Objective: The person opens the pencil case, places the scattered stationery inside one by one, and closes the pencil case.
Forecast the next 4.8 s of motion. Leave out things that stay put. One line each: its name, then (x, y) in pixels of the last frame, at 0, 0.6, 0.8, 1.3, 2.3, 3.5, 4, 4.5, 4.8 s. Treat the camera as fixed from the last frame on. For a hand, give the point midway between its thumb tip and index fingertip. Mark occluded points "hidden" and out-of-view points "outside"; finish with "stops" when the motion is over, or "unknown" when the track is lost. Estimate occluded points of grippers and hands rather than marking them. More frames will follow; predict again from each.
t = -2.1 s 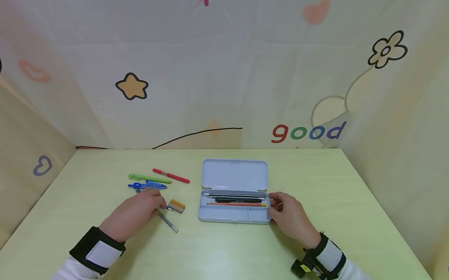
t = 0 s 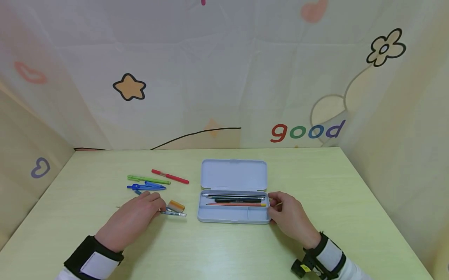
light blue patterned pencil with white eraser tip: (152, 211) (156, 207) (160, 205) (170, 200) (194, 193) (220, 191) (228, 191) (232, 192) (234, 193)
left hand: (170, 208) (174, 206) (177, 203) (184, 197) (206, 191) (231, 191) (239, 190) (243, 189) (245, 189)

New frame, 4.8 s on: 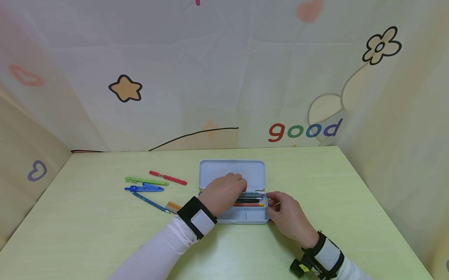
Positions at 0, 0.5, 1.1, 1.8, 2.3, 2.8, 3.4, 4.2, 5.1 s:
left hand: (243, 189) (243, 190) (245, 188) (245, 190) (245, 191) (244, 191) (237, 191) (217, 186) (182, 193)

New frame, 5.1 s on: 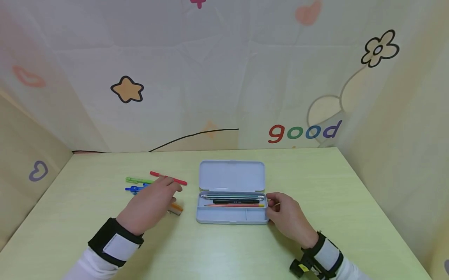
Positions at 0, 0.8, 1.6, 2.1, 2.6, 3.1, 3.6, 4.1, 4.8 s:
dark blue pencil with white eraser tip: hidden (151, 203) (149, 206) (147, 206) (147, 205) (151, 202) (157, 200) (165, 197) (178, 195)
left hand: (182, 194) (161, 199) (160, 203) (158, 204) (161, 204) (164, 202) (168, 200) (174, 197) (187, 195)

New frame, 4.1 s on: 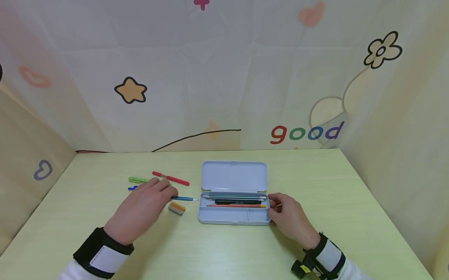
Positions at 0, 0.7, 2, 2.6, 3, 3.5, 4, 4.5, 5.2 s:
dark blue pencil with white eraser tip: (167, 197) (181, 195) (206, 191) (216, 191) (222, 192) (227, 193) (232, 194) (235, 198) (237, 200)
left hand: (177, 197) (189, 195) (214, 192) (224, 192) (230, 192) (235, 194) (239, 195) (242, 195) (244, 198)

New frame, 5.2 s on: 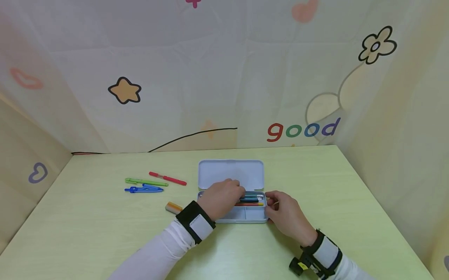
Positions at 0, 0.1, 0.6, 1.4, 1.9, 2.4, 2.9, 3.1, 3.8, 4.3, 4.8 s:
left hand: (242, 196) (242, 197) (243, 197) (244, 199) (243, 200) (239, 196) (230, 192) (225, 190) (205, 190) (193, 196) (184, 203)

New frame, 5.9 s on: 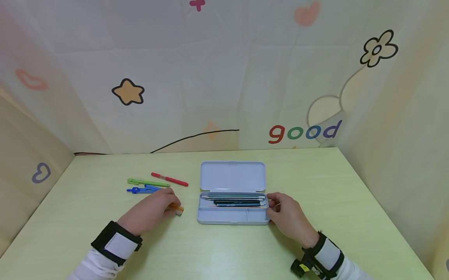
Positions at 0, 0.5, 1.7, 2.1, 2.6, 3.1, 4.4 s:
orange and gray eraser: (175, 208) (176, 207) (186, 205) (191, 203) (201, 202) (213, 202) (243, 207)
left hand: (185, 208) (185, 206) (194, 205) (199, 203) (208, 202) (219, 203) (248, 205)

